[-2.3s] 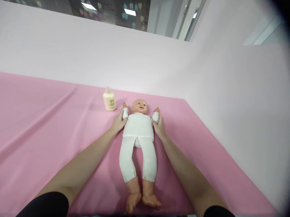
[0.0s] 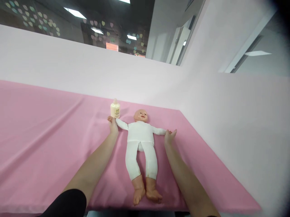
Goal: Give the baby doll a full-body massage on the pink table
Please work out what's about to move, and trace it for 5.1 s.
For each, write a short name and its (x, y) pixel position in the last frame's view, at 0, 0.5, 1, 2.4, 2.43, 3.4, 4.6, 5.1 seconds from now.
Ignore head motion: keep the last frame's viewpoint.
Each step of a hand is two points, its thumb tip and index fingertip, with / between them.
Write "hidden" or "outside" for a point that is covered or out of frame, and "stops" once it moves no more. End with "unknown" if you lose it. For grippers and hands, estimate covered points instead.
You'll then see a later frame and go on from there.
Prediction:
left hand: (114, 118)/(115, 117) (114, 118)/(115, 116) (126, 120)/(123, 117) (130, 130)/(138, 125) stops
right hand: (167, 130)/(174, 126) (154, 153)/(152, 146) (161, 166)/(150, 164) (152, 138)/(146, 143) stops

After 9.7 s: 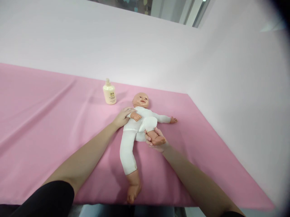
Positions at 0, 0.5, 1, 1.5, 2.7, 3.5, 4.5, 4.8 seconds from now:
left hand: (128, 116)/(136, 112) (128, 117)/(136, 112) (128, 117)/(136, 111) (128, 116)/(136, 112) (128, 116)/(136, 111) (127, 118)/(138, 113) (119, 104)/(117, 103) (123, 107)/(117, 102)
right hand: (153, 127)/(146, 133) (153, 127)/(146, 133) (152, 127)/(146, 133) (152, 126)/(146, 133) (153, 126)/(146, 133) (153, 124)/(146, 132) (165, 171)/(146, 171) (166, 172)/(144, 169)

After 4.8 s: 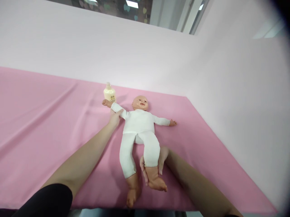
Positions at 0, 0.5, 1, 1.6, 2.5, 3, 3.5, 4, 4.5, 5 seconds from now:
left hand: (123, 109)/(117, 105) (133, 117)/(130, 110) (134, 118)/(134, 112) (118, 106)/(114, 102) (124, 109)/(123, 107) (116, 105)/(114, 103) (134, 122)/(139, 118) (131, 116)/(133, 112) (117, 106)/(112, 105) (135, 121)/(137, 116)
right hand: (166, 175)/(144, 172) (159, 133)/(147, 136) (155, 130)/(144, 131) (161, 169)/(147, 169) (153, 135)/(144, 144) (164, 164)/(142, 153) (160, 136)/(147, 134) (160, 141)/(142, 134) (161, 163)/(146, 164) (155, 131)/(149, 136)

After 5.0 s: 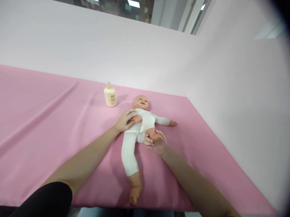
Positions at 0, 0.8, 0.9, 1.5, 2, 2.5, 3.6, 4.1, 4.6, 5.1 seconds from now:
left hand: (135, 121)/(138, 115) (136, 123)/(141, 119) (136, 123)/(141, 119) (136, 123)/(141, 119) (136, 123)/(141, 119) (136, 123)/(141, 119) (112, 104)/(111, 102) (132, 114)/(132, 107) (135, 120)/(139, 118) (137, 122)/(141, 119)
right hand: (155, 130)/(149, 135) (153, 128)/(148, 134) (153, 129)/(148, 134) (153, 129)/(148, 134) (153, 130)/(147, 134) (153, 130)/(147, 134) (166, 174)/(151, 178) (162, 139)/(151, 146) (156, 128)/(147, 132) (155, 128)/(146, 132)

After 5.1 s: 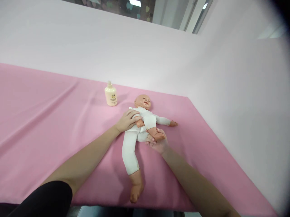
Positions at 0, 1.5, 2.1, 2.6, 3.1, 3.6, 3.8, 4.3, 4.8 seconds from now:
left hand: (137, 122)/(141, 119) (136, 120)/(140, 116) (131, 113)/(132, 108) (122, 106)/(119, 103) (132, 114)/(132, 108) (135, 119)/(140, 117) (135, 118)/(138, 113) (123, 107)/(122, 105) unknown
right hand: (155, 128)/(147, 131) (158, 128)/(152, 134) (158, 137)/(148, 142) (163, 168)/(146, 164) (156, 132)/(145, 135) (153, 128)/(146, 130) (153, 129)/(144, 131) (158, 156)/(143, 163) (161, 151)/(149, 158)

